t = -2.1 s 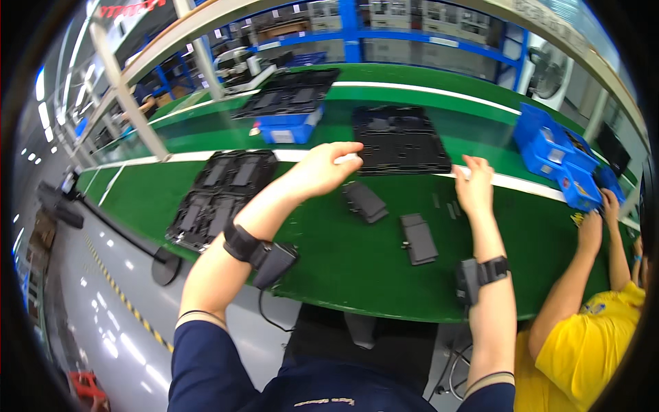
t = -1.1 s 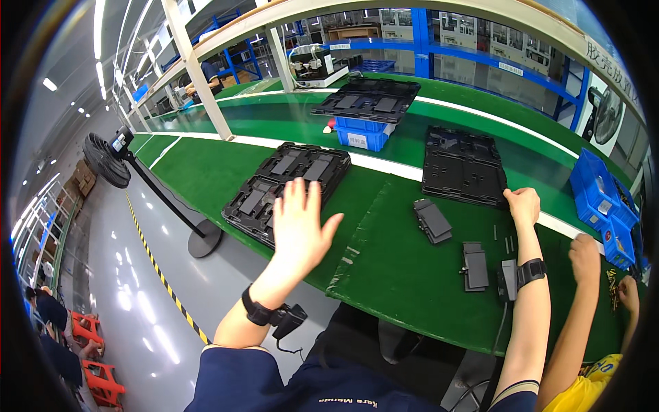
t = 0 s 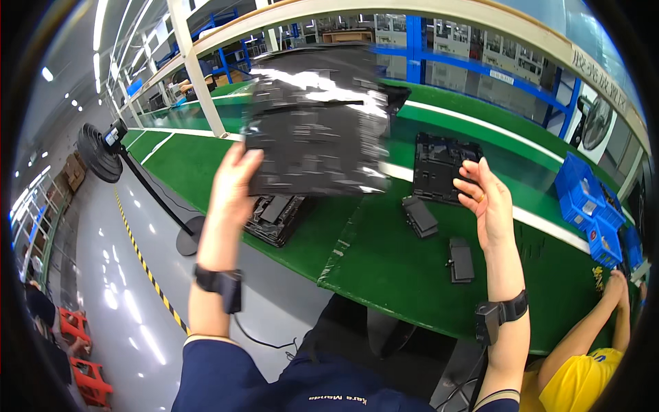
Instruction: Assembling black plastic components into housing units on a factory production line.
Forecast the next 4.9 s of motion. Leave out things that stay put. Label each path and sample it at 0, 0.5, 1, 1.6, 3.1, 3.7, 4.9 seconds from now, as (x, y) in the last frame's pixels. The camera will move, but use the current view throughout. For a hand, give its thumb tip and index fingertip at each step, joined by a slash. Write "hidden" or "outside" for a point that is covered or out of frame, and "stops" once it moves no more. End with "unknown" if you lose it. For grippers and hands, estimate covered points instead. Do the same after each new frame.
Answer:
black plastic tray: (317, 122) (271, 178) (280, 187) stops
black plastic housing: (420, 215) (420, 215) (420, 215) (420, 215) (424, 208) (425, 217) (414, 236)
left hand: (257, 152)/(259, 140) (219, 178)/(224, 171) (266, 214)/(260, 180) (282, 243)/(282, 194) (420, 209)/(423, 202) (422, 220)/(425, 211) (417, 231)/(420, 218)
right hand: (479, 164)/(465, 164) (440, 187)/(434, 187) (430, 195)/(425, 195) (446, 188)/(441, 183) (455, 190)/(456, 182) (444, 198)/(439, 198) (434, 222)/(430, 215)

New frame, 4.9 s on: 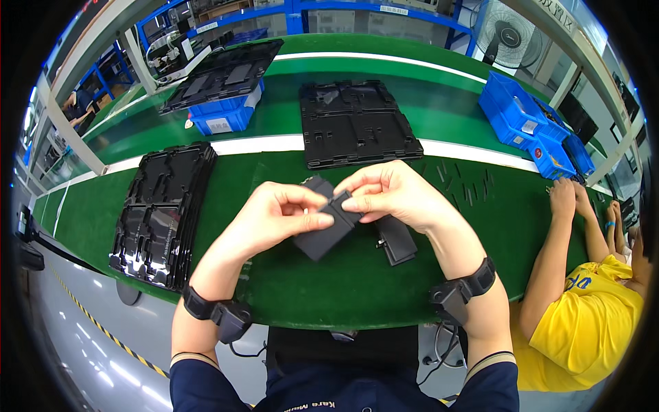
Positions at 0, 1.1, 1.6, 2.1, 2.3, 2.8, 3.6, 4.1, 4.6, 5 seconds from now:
black plastic housing: (327, 227) (334, 210) (340, 214) (337, 191) (339, 193) (330, 183) (331, 192) (140, 177) (149, 181) (149, 181)
left hand: (328, 220)/(328, 201) (326, 201)/(327, 188) (335, 224)/(340, 211) (335, 201)/(336, 186) (338, 204)/(339, 190) (328, 194)/(329, 180) (333, 204)/(334, 187) (145, 171)/(139, 163) (134, 176)/(133, 162) (136, 192)/(149, 179)
right hand: (347, 204)/(341, 193) (346, 213)/(347, 192) (349, 199)/(348, 180) (347, 182)/(343, 177) (348, 181)/(346, 180) (362, 154)/(346, 153) (342, 180)/(340, 182) (343, 184)/(339, 173) (348, 197)/(345, 188) (354, 190)/(351, 180)

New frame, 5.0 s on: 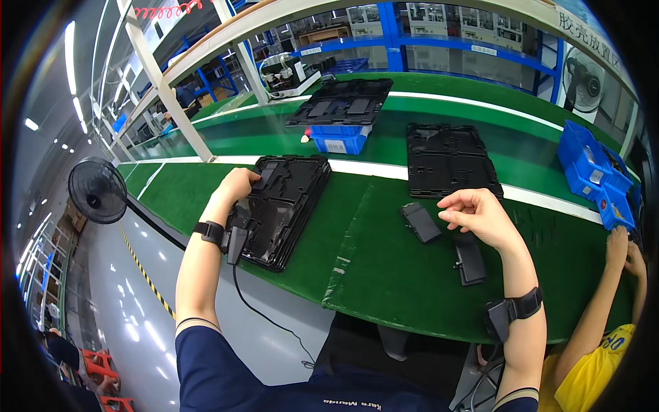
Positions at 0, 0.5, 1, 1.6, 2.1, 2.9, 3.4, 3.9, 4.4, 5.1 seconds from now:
black plastic housing: (421, 221) (421, 221) (420, 222) (432, 203) (428, 206) (428, 207) (431, 205) (432, 209) (431, 219) (425, 227)
small black plastic strip: hidden hidden hidden hidden hidden (459, 176) (443, 183) (441, 189) hidden hidden
left hand: (244, 184)/(258, 176) (271, 153)/(277, 144) (415, 227)/(401, 201) (427, 215)/(426, 202) (422, 212)/(422, 202) (424, 213)/(425, 199) (426, 216)/(428, 195) (424, 220)/(429, 199) (427, 225)/(432, 209) (422, 233)/(430, 218)
right hand: (444, 216)/(443, 209) (451, 209)/(452, 204) (441, 218)/(446, 215) (435, 203)/(433, 201) (509, 214)/(501, 205) (472, 181)/(473, 172) (454, 187)/(453, 186) (448, 193)/(448, 195) (454, 199)/(449, 202) (442, 219)/(440, 210)

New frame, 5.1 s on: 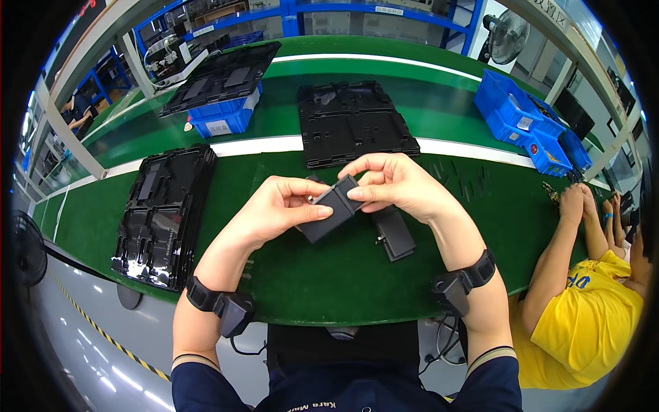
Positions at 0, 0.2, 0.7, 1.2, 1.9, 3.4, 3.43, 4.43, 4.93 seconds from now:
black plastic housing: (331, 208) (330, 184) (332, 185) (340, 205) (332, 180) hidden hidden (179, 179) (179, 179)
black plastic housing: (335, 208) (335, 208) (335, 208) (335, 208) (335, 208) (335, 208) (335, 208) (330, 174) (332, 176)
left hand: (329, 214)/(336, 193) (330, 208)/(333, 158) (334, 211)/(336, 168) (325, 195)/(329, 190) (327, 187)/(327, 176) (191, 166)/(199, 149) (215, 169)/(220, 152) (319, 178)/(319, 174) (326, 178)/(324, 166)
right hand: (351, 193)/(346, 181) (354, 176)/(358, 159) (354, 175)/(354, 160) (349, 204)/(350, 189) (353, 164)/(354, 174) (364, 164)/(366, 165) (365, 166)/(368, 167) (390, 149)/(397, 147) (418, 156)/(416, 152)

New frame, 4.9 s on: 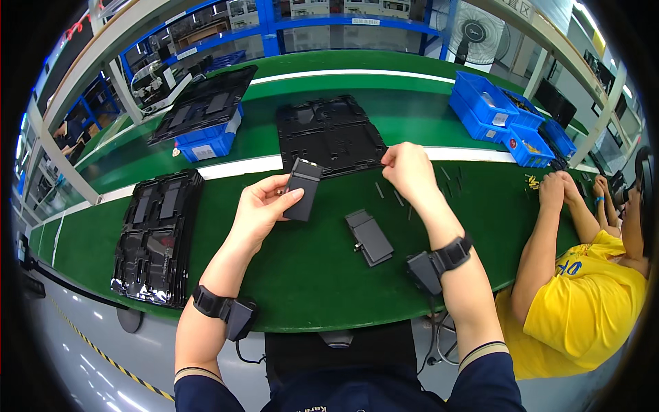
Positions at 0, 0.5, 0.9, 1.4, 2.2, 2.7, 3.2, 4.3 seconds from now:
black plastic housing: (302, 190) (314, 192) (314, 194) (317, 210) (311, 197) (316, 197) (321, 216) (315, 197)
small black plastic strip: (379, 165) (326, 160) (324, 167) hidden hidden hidden hidden hidden
left hand: (303, 192)/(301, 181) (310, 197)/(310, 178) (312, 200)/(312, 181) (316, 212)/(319, 196) (313, 216)/(310, 172) (318, 219)/(316, 183) (307, 206)/(309, 203) (313, 204)/(313, 189)
right hand: (392, 164)/(390, 160) (336, 163)/(334, 161) (333, 168)/(332, 170) (338, 179)/(339, 186) (332, 185)/(333, 170) (331, 187)/(333, 174) (330, 213)/(331, 200) (324, 185)/(325, 186)

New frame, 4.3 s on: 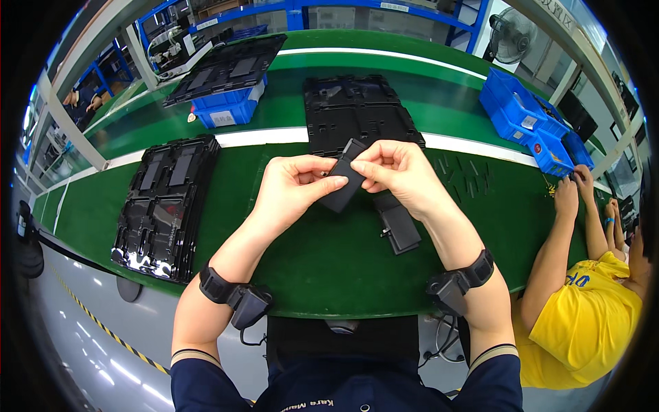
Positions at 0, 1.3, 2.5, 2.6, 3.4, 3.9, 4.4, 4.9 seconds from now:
black plastic housing: (344, 176) (136, 226) (132, 234) stops
black plastic housing: (398, 226) (398, 226) (398, 226) (396, 224) (374, 190) (363, 180) (369, 181) (369, 186)
small black plastic strip: hidden hidden (404, 177) (403, 176) (391, 153) (378, 131) (373, 139) (373, 147)
left hand: (340, 183)/(341, 167) (135, 222)/(129, 211) (385, 225)/(358, 193) (393, 223)/(362, 191) (369, 187)/(358, 151) (367, 176)/(367, 161) (353, 162)/(354, 165) (354, 173)/(353, 170)
right hand: (355, 164)/(355, 165) (345, 179)/(340, 178) (419, 167)/(420, 166) (414, 173)/(417, 169) (376, 171)/(373, 169) (386, 156)/(377, 145) (382, 186)/(374, 159) (379, 181)/(377, 165)

